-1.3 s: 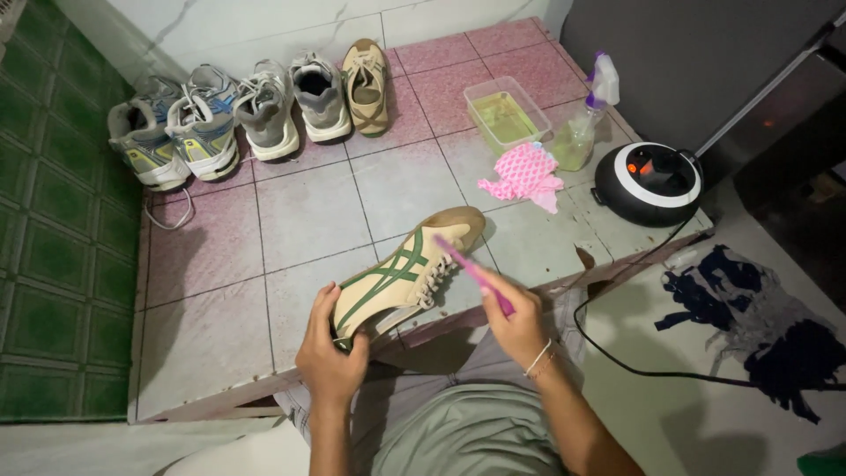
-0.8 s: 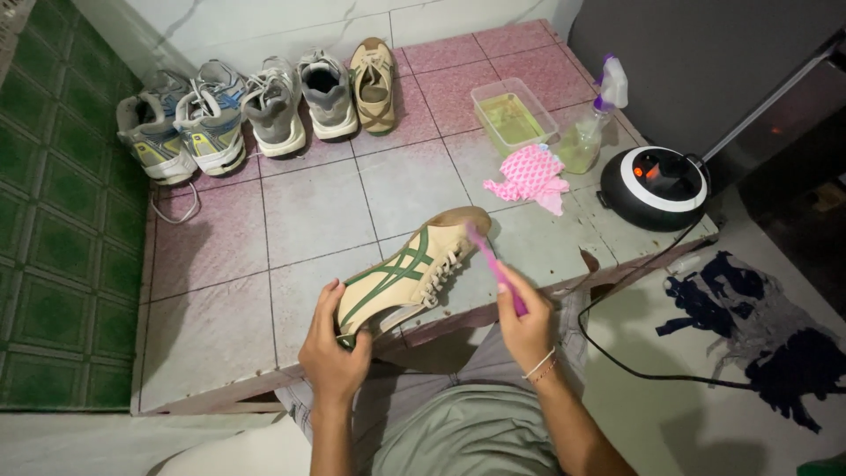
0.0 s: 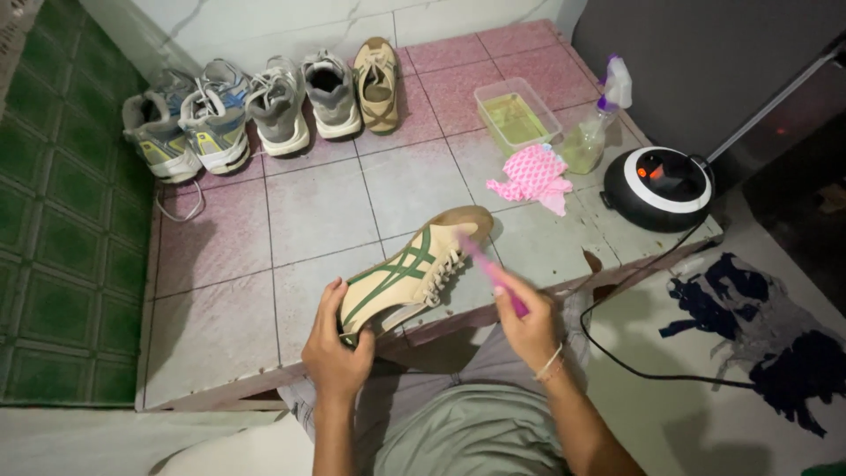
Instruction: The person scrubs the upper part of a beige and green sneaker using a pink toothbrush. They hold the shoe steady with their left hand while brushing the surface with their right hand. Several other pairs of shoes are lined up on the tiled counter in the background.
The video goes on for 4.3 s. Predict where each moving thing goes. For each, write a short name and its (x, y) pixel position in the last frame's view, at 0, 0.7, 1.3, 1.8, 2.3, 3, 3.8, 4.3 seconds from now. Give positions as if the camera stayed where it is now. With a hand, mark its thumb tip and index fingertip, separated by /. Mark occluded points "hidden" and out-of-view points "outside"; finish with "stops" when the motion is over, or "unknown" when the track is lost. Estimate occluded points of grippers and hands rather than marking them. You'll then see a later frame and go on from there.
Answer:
beige sneaker with green stripes: (412, 270) (412, 279) (423, 290) (420, 292) (422, 290) (417, 283) (413, 277) (411, 277)
pink toothbrush: (492, 274) (471, 272) (432, 332) (406, 339) (403, 325) (492, 292) (466, 291) (438, 311)
left hand: (360, 333)/(343, 286) (372, 333)/(348, 293) (376, 339)/(354, 306) (378, 334)/(331, 302) (380, 336)/(325, 304) (365, 339)/(346, 298) (361, 335)/(341, 289) (364, 334)/(341, 290)
right hand: (498, 294)/(494, 268) (482, 297)/(468, 278) (458, 344)/(435, 317) (430, 354)/(407, 333) (427, 349)/(404, 328) (502, 323)/(494, 297) (475, 316)/(464, 294) (453, 333)/(438, 309)

